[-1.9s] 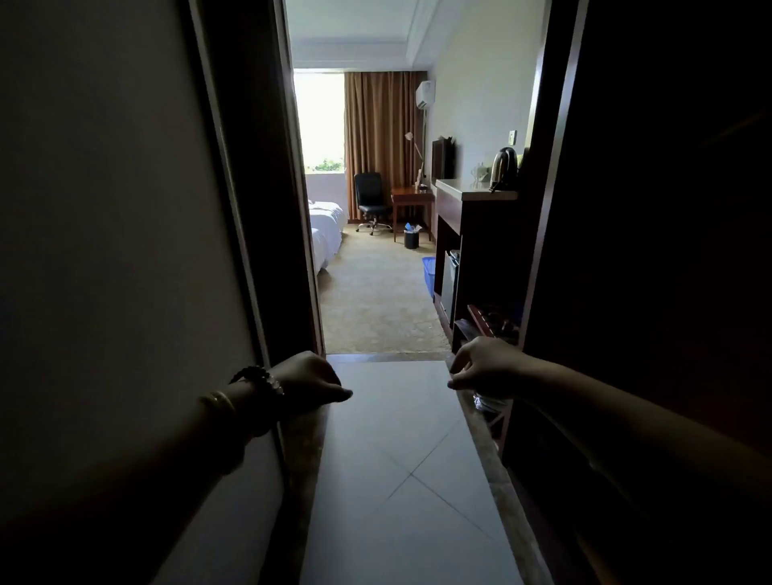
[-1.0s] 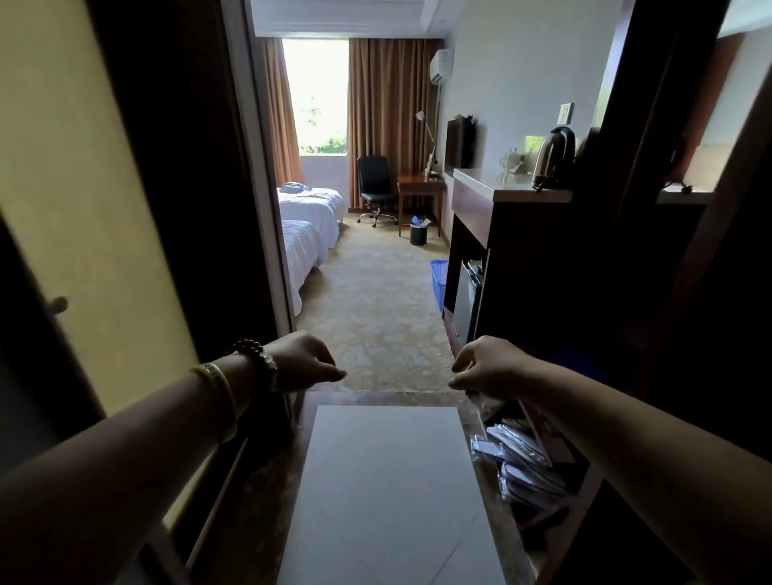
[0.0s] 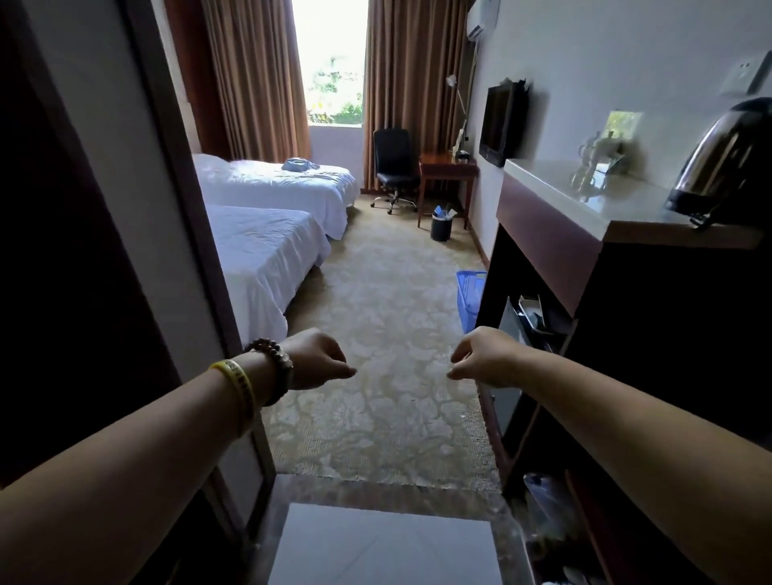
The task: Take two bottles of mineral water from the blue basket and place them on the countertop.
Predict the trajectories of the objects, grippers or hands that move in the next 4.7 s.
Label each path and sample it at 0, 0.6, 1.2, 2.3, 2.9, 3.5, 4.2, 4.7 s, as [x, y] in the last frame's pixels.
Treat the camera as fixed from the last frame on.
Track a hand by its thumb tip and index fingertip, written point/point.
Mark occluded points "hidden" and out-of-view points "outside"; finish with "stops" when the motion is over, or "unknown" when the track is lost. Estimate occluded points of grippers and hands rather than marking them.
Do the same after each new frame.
left hand: [357, 368]/[341, 375] [359, 277]/[353, 283] [373, 241]/[367, 246] [395, 193]/[391, 198] [415, 187]/[412, 190] [455, 181]/[454, 183] [482, 191]/[482, 195] [483, 221]/[480, 220]
right hand: [443, 374]/[450, 368] [416, 290]/[421, 288] [407, 249]/[411, 249] [417, 201]/[419, 202] [434, 195]/[437, 197] [467, 188]/[469, 190] [486, 203]/[491, 208] [491, 229]/[491, 231]

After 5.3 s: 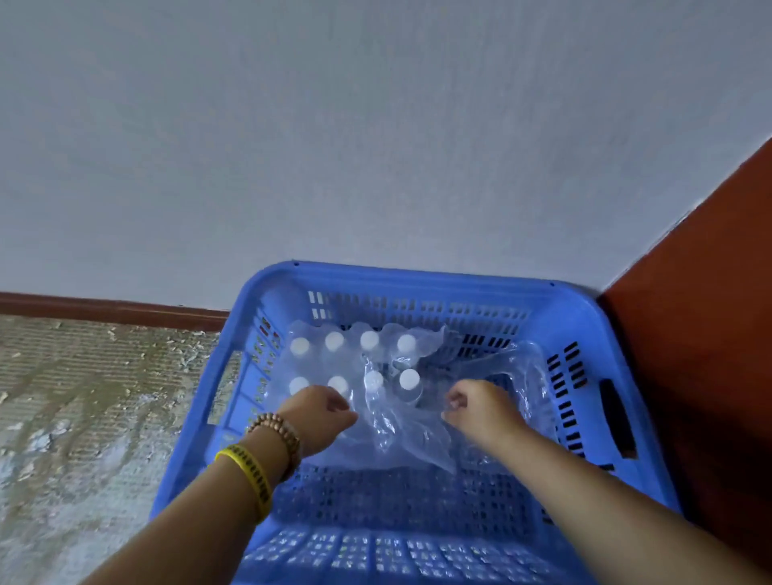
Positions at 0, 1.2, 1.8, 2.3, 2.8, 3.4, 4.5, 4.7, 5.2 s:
clear water bottle with white cap: [408, 393] [445, 354] [344, 407] [350, 396] hidden hidden hidden hidden hidden
clear water bottle with white cap: [405, 357] [405, 357] [405, 357] [427, 369] hidden hidden hidden hidden hidden
left hand: [354, 414]/[347, 415] [467, 380]/[452, 351] [357, 381]/[369, 390] [373, 370]/[372, 381] [520, 33]/[503, 121] unknown
right hand: [444, 413]/[445, 405] [444, 306]/[466, 313] [406, 365]/[416, 345] [432, 371]/[441, 363] outside unknown

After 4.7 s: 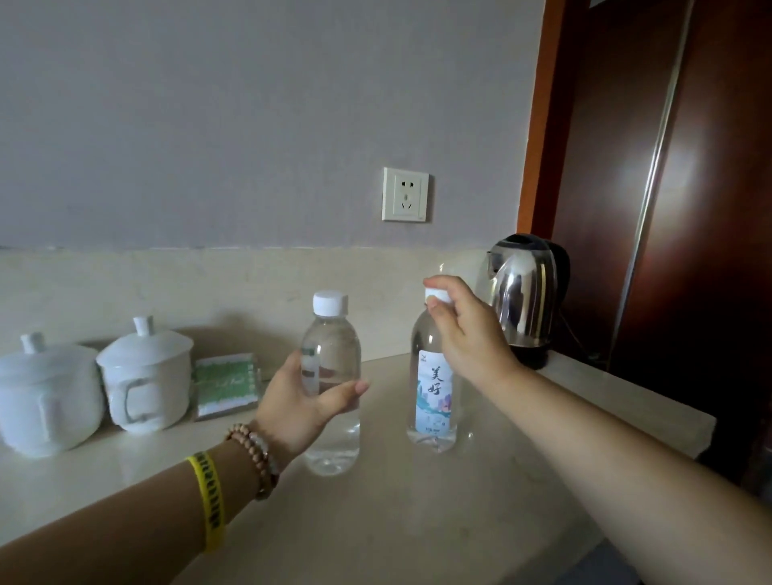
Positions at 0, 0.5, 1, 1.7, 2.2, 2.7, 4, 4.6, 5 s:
clear water bottle with white cap: [330, 384] [329, 376] [262, 386] [281, 365] [345, 349] [325, 330] [320, 336] stops
clear water bottle with white cap: [434, 372] [414, 345] [311, 336] [281, 327] stops
left hand: [368, 390]/[342, 364] [362, 453]/[330, 391] [284, 471]/[274, 407] [318, 426]/[279, 385] [376, 415]/[342, 397] [304, 373]/[276, 343] [308, 460]/[294, 456] unknown
right hand: [429, 300]/[423, 286] [419, 334]/[424, 278] [304, 395]/[315, 363] [313, 406]/[312, 377] [348, 424]/[343, 386] [311, 387]/[325, 360] [307, 451]/[305, 448] unknown

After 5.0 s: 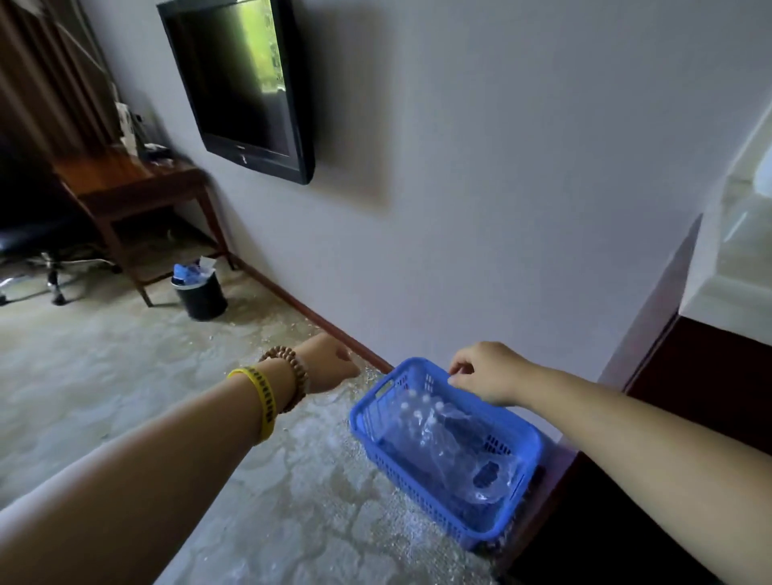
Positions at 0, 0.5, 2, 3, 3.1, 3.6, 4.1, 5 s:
clear water bottle with white cap: hidden hidden [429, 421] [459, 361] [462, 339] [494, 215] outside outside
left hand: [357, 366]/[348, 372] [394, 337]/[389, 343] [425, 428]/[421, 425] [456, 374]/[464, 361] [464, 351]/[470, 336] [500, 229]/[512, 211] outside outside
right hand: [449, 378]/[448, 375] [457, 354]/[458, 362] [435, 446]/[432, 446] [467, 351]/[470, 349] [471, 329]/[475, 324] [503, 188]/[515, 186] outside outside

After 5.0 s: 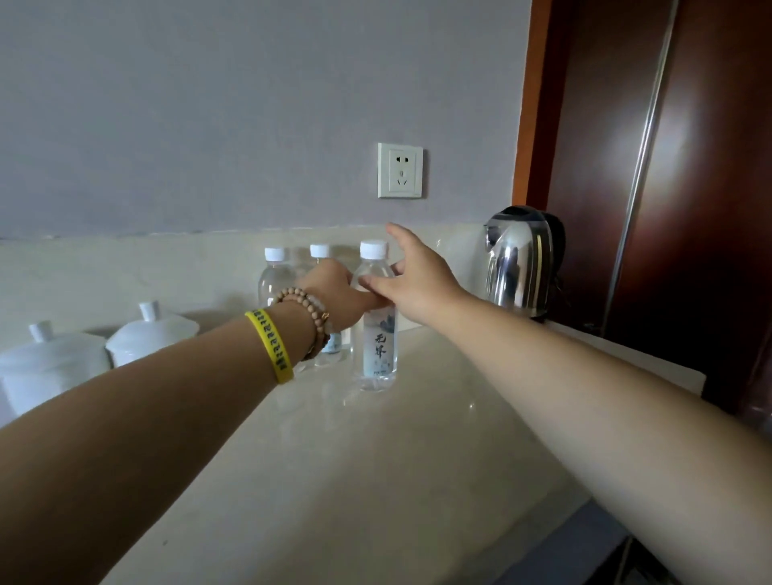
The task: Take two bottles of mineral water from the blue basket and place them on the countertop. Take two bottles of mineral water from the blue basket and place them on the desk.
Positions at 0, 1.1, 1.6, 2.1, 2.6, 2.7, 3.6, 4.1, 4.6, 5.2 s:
clear water bottle with white cap: [375, 316] [361, 298] [361, 297] [362, 298] [362, 298] [362, 298] hidden hidden hidden hidden
left hand: [390, 294]/[357, 302] [362, 337]/[362, 342] [360, 339]/[363, 346] [350, 310]/[353, 320] [203, 413]/[179, 432] [109, 495]/[68, 518] unknown
right hand: [356, 277]/[383, 223] [350, 264]/[355, 246] [349, 265]/[356, 246] [369, 265]/[379, 247] [206, 423]/[228, 427] [131, 491]/[167, 488] unknown

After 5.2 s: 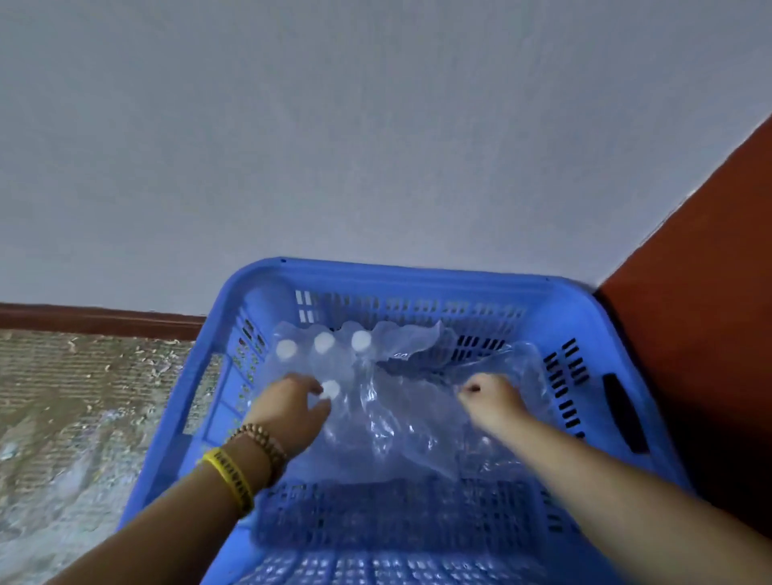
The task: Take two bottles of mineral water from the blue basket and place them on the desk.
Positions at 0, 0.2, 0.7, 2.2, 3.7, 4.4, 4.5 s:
clear water bottle with white cap: [334, 406] [334, 406] [334, 406] [306, 375] [294, 362] hidden hidden
clear water bottle with white cap: [363, 359] [363, 359] [363, 359] [363, 359] [378, 313] hidden hidden
left hand: [327, 396]/[318, 387] [325, 419]/[309, 382] [316, 416]/[275, 371] [302, 353]/[330, 366] [299, 337]/[319, 347] unknown
right hand: [467, 395]/[469, 412] [445, 390]/[442, 394] [356, 403]/[355, 408] [416, 321]/[430, 351] [376, 252]/[386, 241] unknown

